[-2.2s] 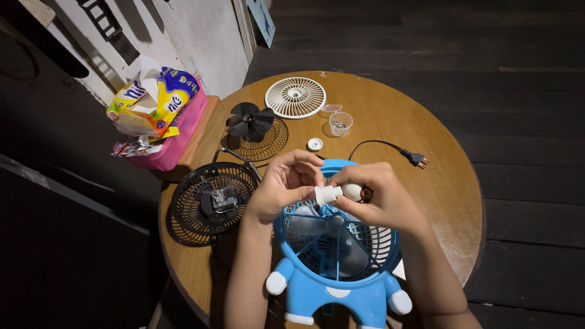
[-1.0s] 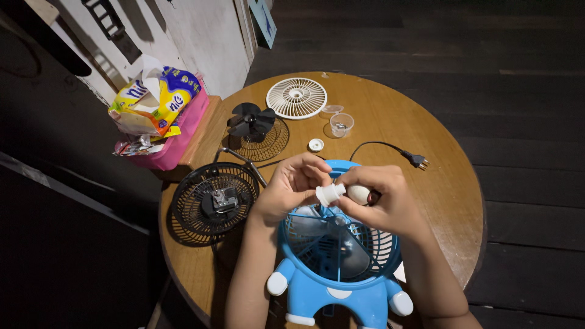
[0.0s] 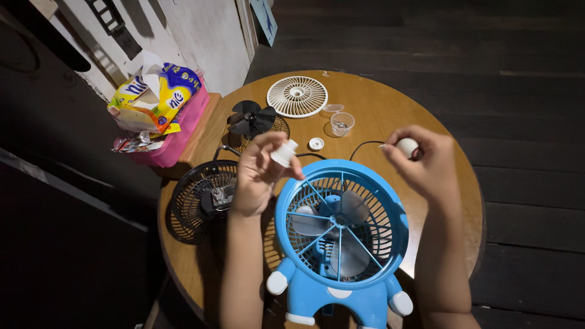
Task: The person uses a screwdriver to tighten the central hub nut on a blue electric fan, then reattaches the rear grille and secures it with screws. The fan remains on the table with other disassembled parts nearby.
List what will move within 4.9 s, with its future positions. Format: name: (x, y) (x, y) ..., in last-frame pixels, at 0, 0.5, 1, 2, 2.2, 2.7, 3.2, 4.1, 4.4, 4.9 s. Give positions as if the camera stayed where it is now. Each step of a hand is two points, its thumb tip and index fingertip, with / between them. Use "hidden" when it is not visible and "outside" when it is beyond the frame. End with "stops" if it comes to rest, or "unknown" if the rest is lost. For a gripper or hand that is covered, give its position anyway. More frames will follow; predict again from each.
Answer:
red and white striped screwdriver: (410, 149) (416, 136) (375, 125) (357, 99) (384, 92) (398, 189) (402, 195) (401, 192) (401, 189) (421, 166)
white plastic hub plug: (284, 153) (275, 147) (261, 147) (266, 165) (268, 160) (273, 154) (285, 151) (302, 142) stops
small metal screw: (381, 146) (393, 135) hidden hidden hidden hidden hidden hidden hidden hidden
left hand: (282, 166)/(285, 139) (271, 158)/(276, 130) (255, 153)/(262, 126) (256, 161)/(258, 139) (260, 160)/(259, 136) (265, 157)/(264, 132) (280, 151)/(282, 142) (300, 152)/(306, 148) (284, 168)/(289, 153) (285, 231)/(277, 204)
right hand: (385, 146)/(388, 144) (397, 133)/(399, 134) (367, 130)/(370, 128) (352, 103)/(356, 99) (382, 99)/(381, 87) (386, 164)/(382, 158) (392, 164)/(389, 160) (389, 163)/(385, 159) (394, 159)/(388, 160) (427, 155)/(415, 154)

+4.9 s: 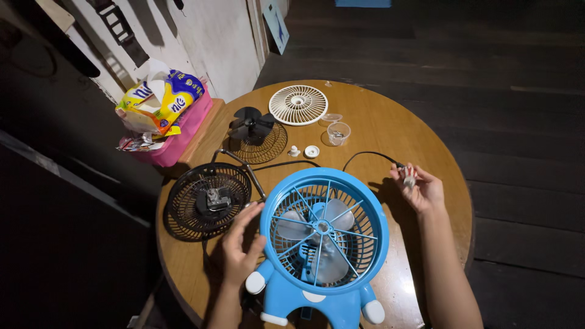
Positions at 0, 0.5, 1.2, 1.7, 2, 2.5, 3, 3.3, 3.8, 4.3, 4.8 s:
blue electric fan: (323, 241) (324, 242) (329, 254) (329, 255) (330, 255) (326, 251) (324, 246) (325, 244) stops
red and white striped screwdriver: (409, 178) (401, 168) (370, 166) (340, 163) (335, 160) (326, 163) stops
left hand: (265, 234)/(260, 208) (276, 264)/(269, 211) (277, 292)/(276, 220) (275, 291)/(274, 220) (279, 290)/(274, 218) (280, 283)/(266, 209) (275, 281)/(265, 212) (275, 279)/(266, 212) (278, 279)/(266, 212) (277, 278)/(266, 210) (277, 276)/(256, 208)
right hand: (417, 168)/(405, 166) (422, 167)/(406, 166) (377, 169)/(391, 169) (341, 179)/(345, 170) (335, 182)/(339, 171) (348, 239)/(338, 217) (326, 244)/(313, 219) (333, 246)/(311, 220) (375, 270)/(372, 247) (390, 302)/(392, 279) (393, 295)/(395, 284)

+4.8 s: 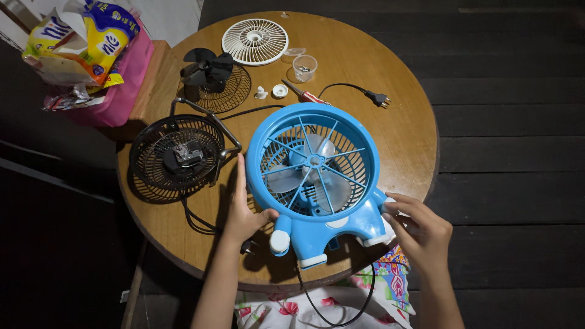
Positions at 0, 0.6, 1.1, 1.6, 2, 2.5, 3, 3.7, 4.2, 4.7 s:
blue electric fan: (315, 177) (311, 176) (313, 176) (314, 176) (314, 178) (315, 173) (317, 174) (308, 169) (307, 171) (300, 155)
left hand: (275, 217)/(238, 155) (274, 217)/(236, 153) (275, 217)/(238, 154) (275, 218)/(239, 154) (278, 220)/(238, 155) (291, 221)/(239, 161) (296, 221)/(242, 160) (274, 211)/(231, 158) (274, 181)/(230, 144) (363, 191)/(388, 171)
right hand: (386, 215)/(388, 204) (383, 213)/(388, 194) (385, 206)/(392, 192) (386, 207)/(392, 192) (385, 208)/(392, 193) (376, 227)/(393, 200) (379, 215)/(394, 195) (362, 220)/(379, 199) (361, 219)/(377, 197) (357, 191)/(364, 172)

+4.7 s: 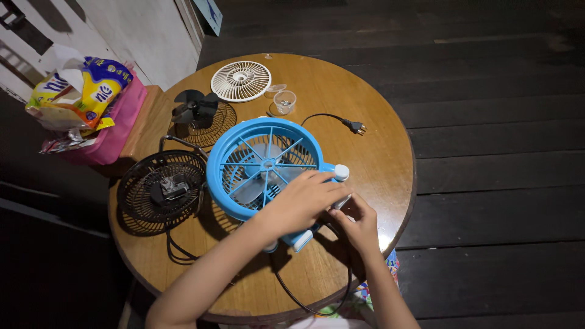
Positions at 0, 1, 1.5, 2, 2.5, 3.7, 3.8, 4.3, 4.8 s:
blue electric fan: (272, 179) (268, 177) (271, 179) (268, 180) (266, 181) (270, 177) (271, 177) (284, 175) (311, 170)
left hand: (330, 210)/(349, 190) (333, 208)/(348, 192) (332, 180)/(344, 149) (337, 190)/(364, 162) (335, 197)/(363, 170) (253, 229)/(213, 200) (259, 233)/(218, 202) (279, 238)/(237, 202) (292, 218)/(296, 207)
right hand: (331, 211)/(337, 193) (334, 209)/(339, 194) (339, 212)/(343, 193) (342, 212)/(338, 198) (335, 219)/(331, 208) (349, 208)/(330, 210) (350, 204)/(330, 207) (355, 193)/(348, 199) (358, 196)/(365, 199)

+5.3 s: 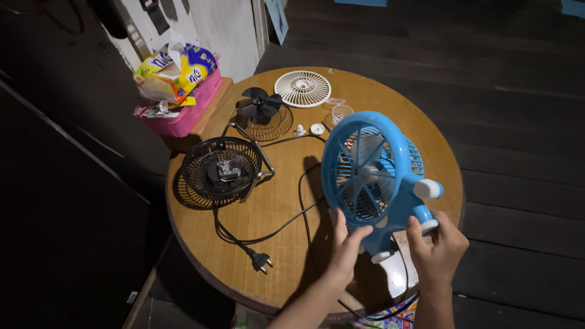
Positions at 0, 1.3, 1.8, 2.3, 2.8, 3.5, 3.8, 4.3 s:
blue electric fan: (375, 180) (330, 182) (327, 182) (331, 182) (331, 175) (329, 184) stops
left hand: (364, 229)/(347, 207) (267, 195)/(286, 171) (302, 210)/(275, 180) (313, 219)/(285, 195) (313, 219)/(282, 190) (328, 243)/(295, 204) (323, 237)/(299, 207) (325, 237)/(313, 212)
right hand: (412, 217)/(421, 222) (321, 247)/(339, 237) (329, 250)/(335, 236) (344, 244)/(344, 228) (366, 268)/(361, 249) (372, 223)/(385, 198) (371, 228)/(381, 206) (374, 225)/(382, 205)

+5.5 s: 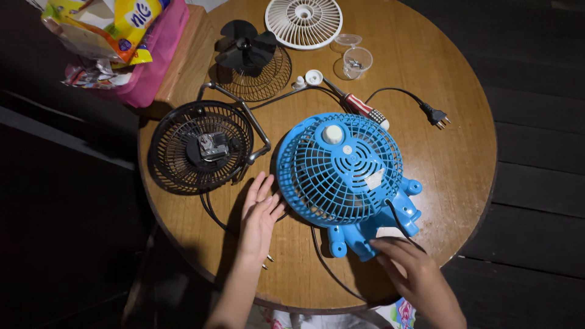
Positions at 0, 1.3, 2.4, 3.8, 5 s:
blue electric fan: (342, 178) (343, 160) (345, 162) (349, 168) (321, 175)
red and white striped screwdriver: (357, 104) (357, 104) (357, 104) (471, 183) (485, 178)
left hand: (267, 196)/(263, 172) (288, 204)/(271, 163) (293, 206)/(275, 169) (349, 242)/(366, 226) (318, 242)/(328, 232)
right hand: (380, 261)/(371, 239) (415, 173)/(414, 166) (381, 135)/(368, 111) (496, 194)/(483, 184) (504, 202)/(497, 199)

